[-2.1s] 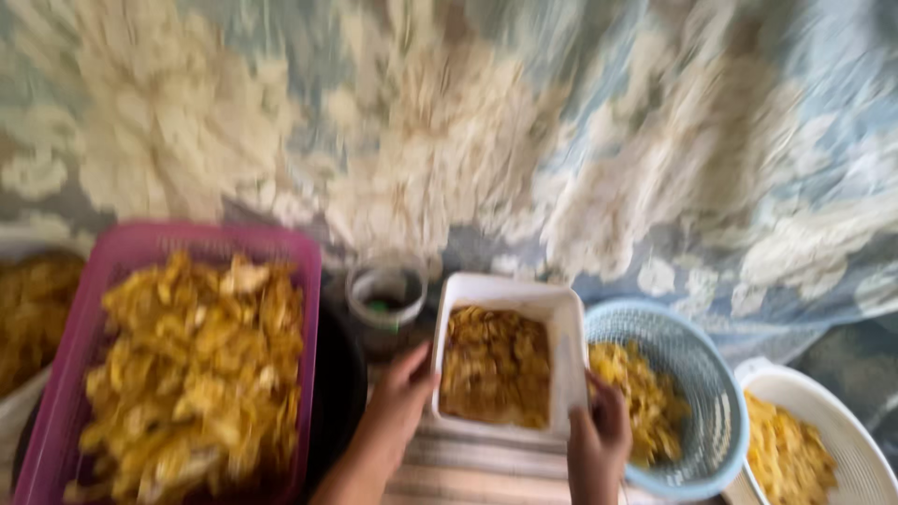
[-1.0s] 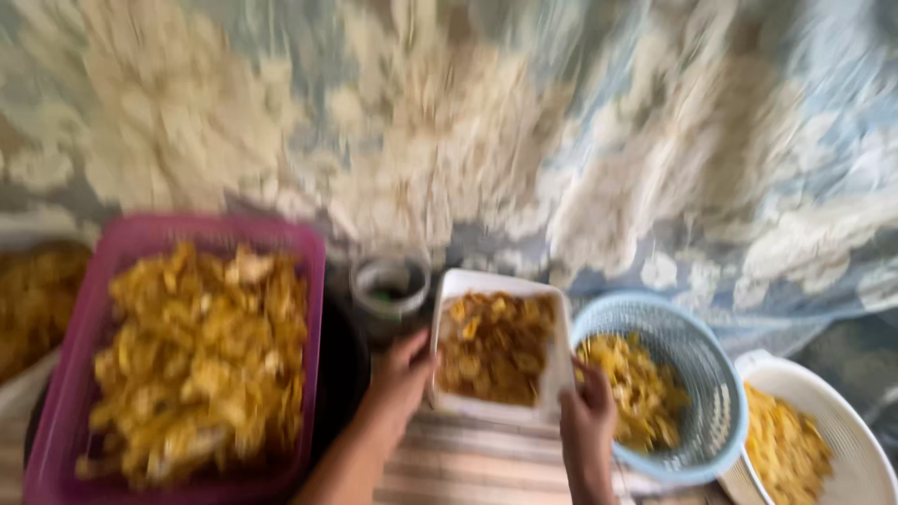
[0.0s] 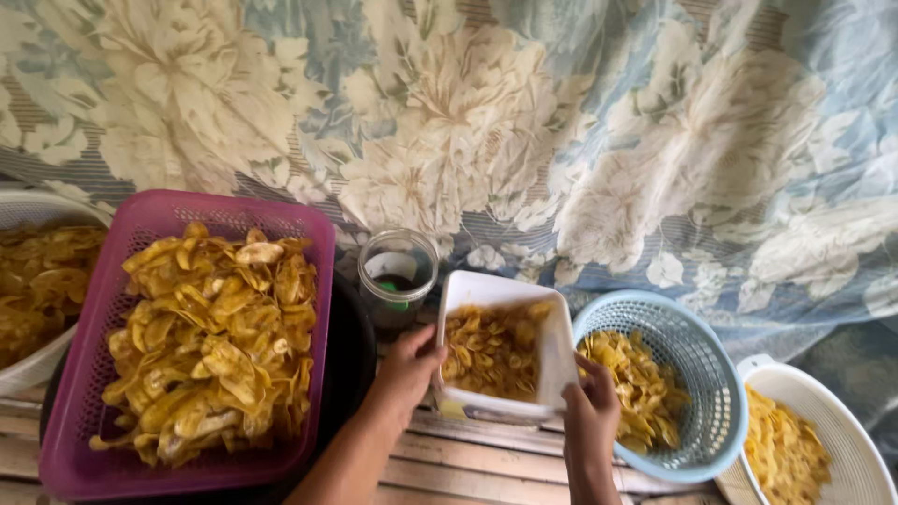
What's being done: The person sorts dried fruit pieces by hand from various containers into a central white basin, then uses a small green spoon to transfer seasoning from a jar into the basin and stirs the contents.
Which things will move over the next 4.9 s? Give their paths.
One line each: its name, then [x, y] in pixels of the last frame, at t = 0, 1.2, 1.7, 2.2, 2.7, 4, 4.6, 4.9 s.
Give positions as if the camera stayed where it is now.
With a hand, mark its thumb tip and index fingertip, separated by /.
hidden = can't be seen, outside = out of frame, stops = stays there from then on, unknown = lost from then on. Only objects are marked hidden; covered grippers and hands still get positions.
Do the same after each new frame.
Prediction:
right hand: [567, 390]/[574, 360] [571, 396]/[579, 364] [574, 402]/[583, 370] [570, 398]/[580, 370] [571, 397]/[582, 364] [574, 395]/[590, 364] [575, 400]/[583, 372] [577, 396]/[591, 366]

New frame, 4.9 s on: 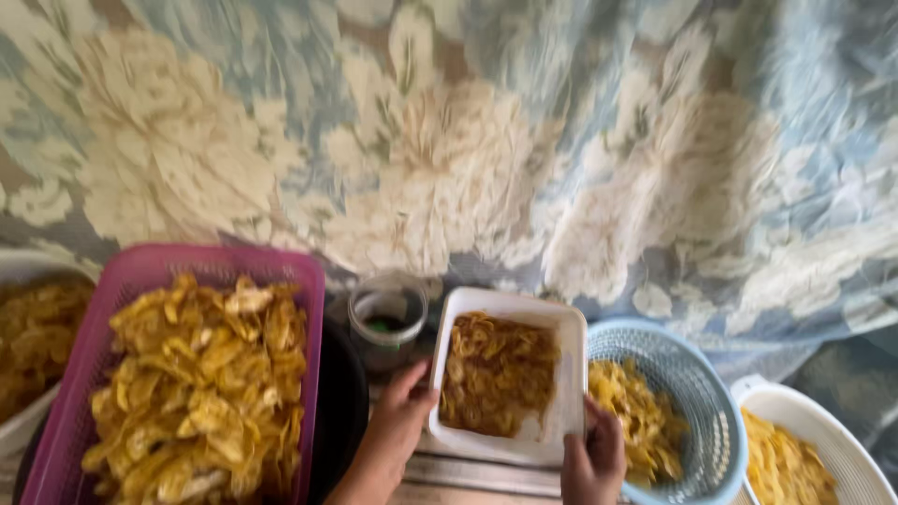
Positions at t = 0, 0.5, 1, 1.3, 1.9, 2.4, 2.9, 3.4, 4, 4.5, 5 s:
white square plastic tub: [509, 376] [510, 400] [520, 374] [501, 369] [510, 366] [508, 377] [512, 375] [510, 370] [502, 377] [504, 380] [510, 375]
left hand: [438, 390]/[432, 363] [439, 414]/[437, 380] [446, 383]/[440, 354] [439, 382]/[437, 359] [438, 382]/[432, 355] [439, 385]/[434, 356] [441, 391]/[439, 357] [440, 376]/[436, 349] [439, 388]/[433, 367] [440, 395]/[440, 375] [439, 395]/[428, 368]
right hand: [574, 426]/[587, 395] [564, 412]/[570, 376] [580, 427]/[601, 393] [567, 424]/[571, 388] [572, 421]/[586, 384] [570, 433]/[585, 396] [575, 429]/[593, 402] [570, 423]/[592, 394] [569, 429]/[575, 399] [571, 435]/[576, 403] [575, 429]/[585, 395]

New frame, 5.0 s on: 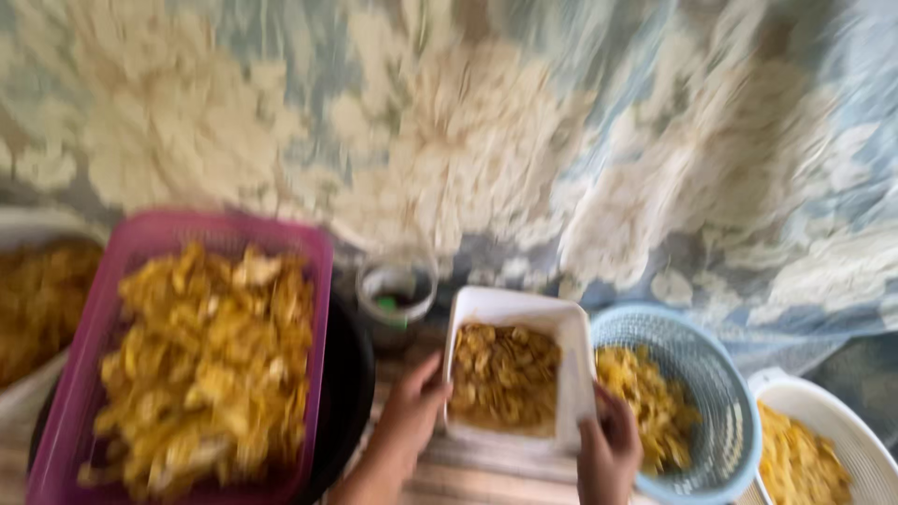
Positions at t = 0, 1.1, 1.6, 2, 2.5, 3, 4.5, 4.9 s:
white square plastic tub: [519, 368] [506, 364] [503, 371] [521, 358] [519, 354] [507, 354] [507, 369] [516, 346]
left hand: [447, 387]/[437, 360] [443, 376]/[435, 352] [442, 379]/[444, 361] [447, 375]/[441, 345] [448, 369]/[444, 340] [444, 360]/[452, 338] [447, 366]/[457, 350] [444, 360]/[442, 330]
right hand: [584, 422]/[595, 388] [571, 418]/[579, 385] [571, 412]/[576, 381] [584, 411]/[603, 385] [577, 410]/[595, 378] [570, 407]/[582, 374] [571, 406]/[577, 376] [576, 399]/[591, 367]

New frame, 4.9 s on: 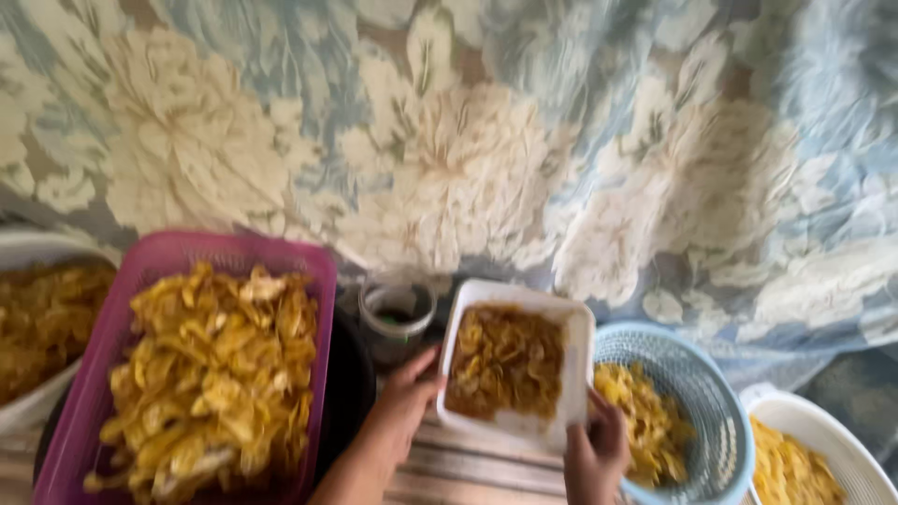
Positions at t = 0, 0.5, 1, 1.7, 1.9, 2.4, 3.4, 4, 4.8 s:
left hand: [446, 377]/[444, 348] [442, 378]/[438, 354] [442, 390]/[439, 366] [447, 379]/[445, 353] [450, 377]/[446, 347] [444, 375]/[441, 348] [438, 384]/[435, 360] [445, 380]/[440, 356] [447, 370]/[446, 339]
right hand: [574, 417]/[589, 386] [570, 416]/[584, 386] [566, 432]/[577, 400] [572, 423]/[582, 391] [578, 420]/[592, 387] [572, 414]/[585, 382] [564, 422]/[574, 390] [571, 425]/[581, 396] [570, 414]/[586, 385]

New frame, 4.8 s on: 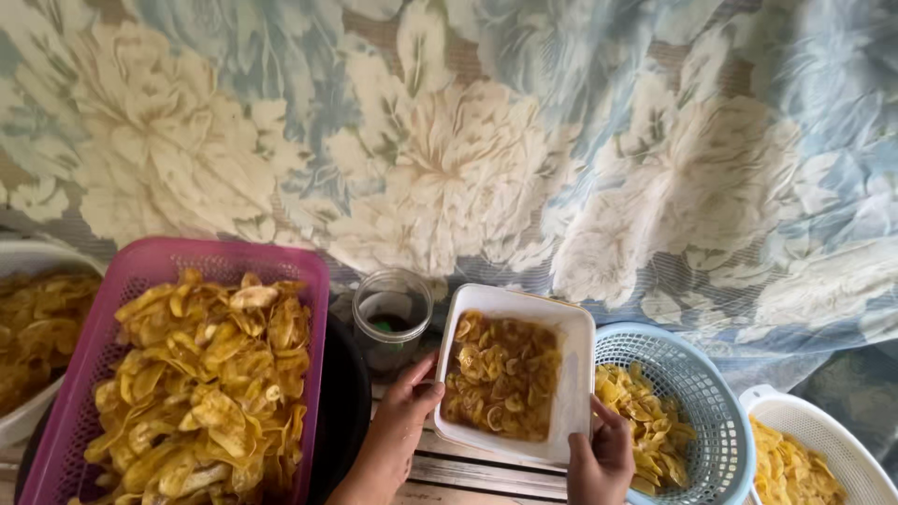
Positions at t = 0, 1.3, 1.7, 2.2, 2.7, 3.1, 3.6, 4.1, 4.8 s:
white square plastic tub: [515, 375] [508, 395] [518, 381] [519, 380] [515, 389] [515, 389] [517, 383] [515, 378] [506, 388]
left hand: [447, 383]/[446, 349] [438, 405]/[437, 382] [440, 391]/[440, 362] [440, 390]/[439, 360] [437, 403]/[434, 375] [438, 400]/[435, 374] [444, 393]/[438, 368] [440, 394]/[435, 363] [433, 405]/[430, 378]
right hand: [574, 428]/[590, 398] [567, 454]/[576, 423] [575, 445]/[594, 409] [574, 441]/[595, 407] [573, 449]/[594, 417] [576, 451]/[590, 419] [578, 438]/[590, 404] [579, 438]/[595, 402] [571, 440]/[582, 403]

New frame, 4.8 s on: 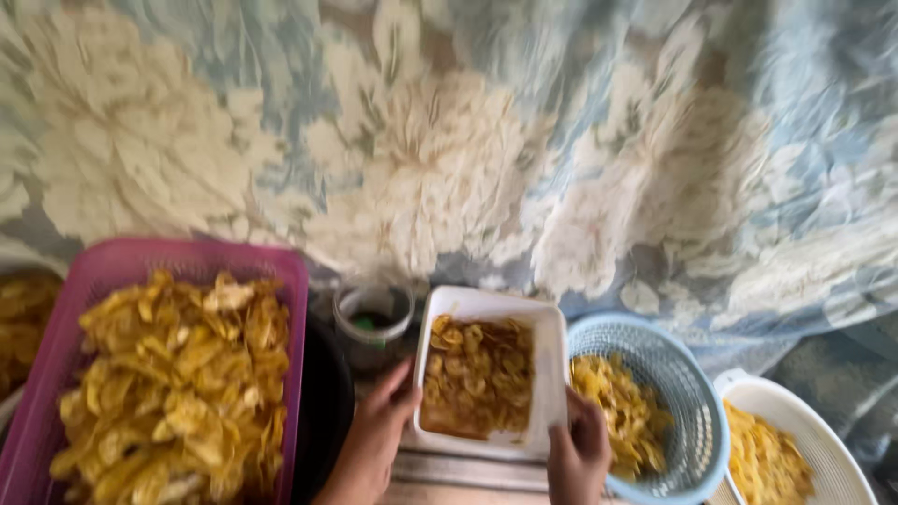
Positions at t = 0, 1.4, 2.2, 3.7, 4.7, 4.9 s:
white square plastic tub: [491, 372] [489, 361] [487, 373] [457, 373] stops
light blue plastic colander: [645, 410] [645, 410] [638, 409] [244, 237] outside outside
left hand: [419, 390]/[416, 364] [417, 372]/[411, 345] [425, 372]/[423, 346] [154, 402]/[148, 386] [154, 347]/[25, 299] [162, 347]/[21, 299]
right hand: [555, 420]/[566, 384] [552, 410]/[568, 371] [682, 466]/[698, 478] [399, 264]/[419, 197] [237, 281]/[209, 250] [224, 277]/[204, 265]

